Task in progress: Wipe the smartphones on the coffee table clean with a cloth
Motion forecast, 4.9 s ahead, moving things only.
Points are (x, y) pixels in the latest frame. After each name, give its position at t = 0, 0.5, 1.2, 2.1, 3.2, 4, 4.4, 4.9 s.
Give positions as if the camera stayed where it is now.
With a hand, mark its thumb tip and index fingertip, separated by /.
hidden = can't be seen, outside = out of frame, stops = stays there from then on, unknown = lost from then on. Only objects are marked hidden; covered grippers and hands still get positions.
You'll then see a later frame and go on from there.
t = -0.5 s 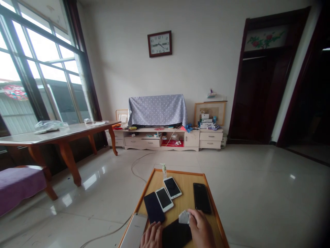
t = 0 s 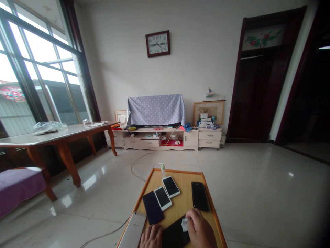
black smartphone: hidden (177, 234) (179, 235) (179, 234) (181, 233) (176, 236) (183, 229) (182, 230)
small white wiping cloth: (185, 225) (186, 219) (188, 218) hidden (175, 232) (177, 224) hidden hidden
right hand: (191, 220)/(186, 221) (191, 221)/(186, 211) (191, 220)/(189, 206) unknown

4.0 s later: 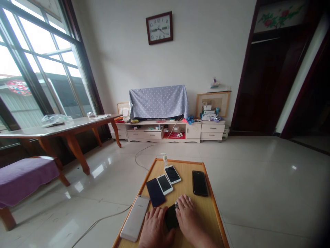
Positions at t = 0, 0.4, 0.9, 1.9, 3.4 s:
black smartphone: (175, 214) (182, 209) (181, 209) (181, 212) (183, 208)
right hand: (178, 209)/(177, 198) (171, 217)/(169, 207) (171, 222)/(169, 210) (175, 233)/(174, 220) (168, 218)/(167, 207)

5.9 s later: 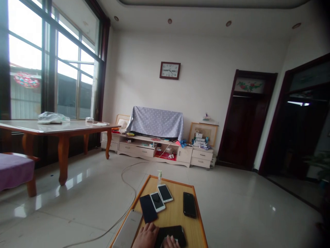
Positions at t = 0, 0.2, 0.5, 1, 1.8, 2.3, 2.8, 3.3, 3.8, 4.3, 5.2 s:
black smartphone: (171, 236) (171, 236) (173, 235) (175, 233) (169, 234) (171, 232) (171, 232) (171, 231) (172, 231) (175, 230) (169, 231)
small white wiping cloth: hidden hidden hidden hidden (167, 225) (171, 229) (174, 233) (175, 223) (179, 234) (166, 227) (171, 225)

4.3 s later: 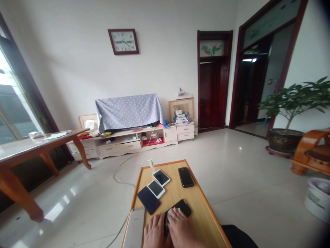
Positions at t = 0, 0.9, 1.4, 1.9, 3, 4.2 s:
black smartphone: (178, 213) (173, 218) (175, 215) (176, 214) (173, 216) (176, 212)
right hand: (170, 224)/(167, 214) (174, 211)/(172, 205) (172, 223)/(170, 214) (170, 231)/(168, 220) (171, 217)/(167, 208) (165, 220)/(162, 213)

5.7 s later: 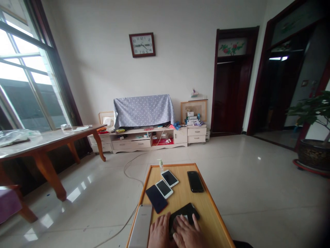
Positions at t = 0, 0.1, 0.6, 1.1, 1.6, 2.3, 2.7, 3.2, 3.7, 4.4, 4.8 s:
black smartphone: (183, 217) (183, 217) (183, 223) (185, 223) (184, 225) (187, 221) (182, 229) (180, 226) (179, 227) (184, 224) (184, 224)
small white wiping cloth: (176, 223) (180, 224) (185, 221) (178, 235) (185, 223) (182, 230) (185, 218) (177, 221) (176, 215) (182, 231) (191, 227)
left hand: (173, 238)/(170, 213) (176, 237)/(171, 214) (179, 247)/(174, 219) outside/(171, 225) outside/(172, 224) outside/(171, 222) outside/(170, 219) outside/(168, 217) outside/(168, 219) (178, 247)/(172, 225) (178, 247)/(173, 226)
right hand: (176, 232)/(170, 223) (180, 231)/(176, 222) (185, 224)/(183, 215) (177, 244)/(172, 231) (182, 230)/(181, 219) (181, 237)/(177, 227) (184, 221)/(181, 213) (177, 223)/(171, 216) (178, 214)/(174, 208) (185, 242)/(180, 226) (196, 233)/(190, 222)

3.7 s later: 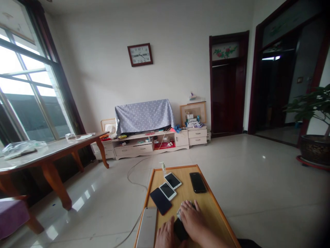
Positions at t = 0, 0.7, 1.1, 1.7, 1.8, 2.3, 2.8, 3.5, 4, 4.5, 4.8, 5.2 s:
black smartphone: (183, 225) (188, 221) (188, 222) (186, 222) (186, 222) (189, 219) stops
small white wiping cloth: (180, 214) (186, 228) (195, 224) (194, 217) (193, 217) (184, 225) (191, 222) (190, 226) (190, 223) (190, 215) (187, 217) (185, 217)
left hand: (181, 247)/(173, 218) (183, 242)/(177, 224) stops
right hand: (182, 212)/(178, 207) (190, 238)/(184, 224) (199, 230)/(193, 220) (198, 216)/(193, 216) (198, 216)/(194, 217) (189, 236)/(182, 233) (192, 232)/(186, 228) (191, 241)/(184, 234) (191, 234)/(185, 227) (192, 224)/(186, 217) (189, 229)/(182, 220) (185, 229)/(179, 221)

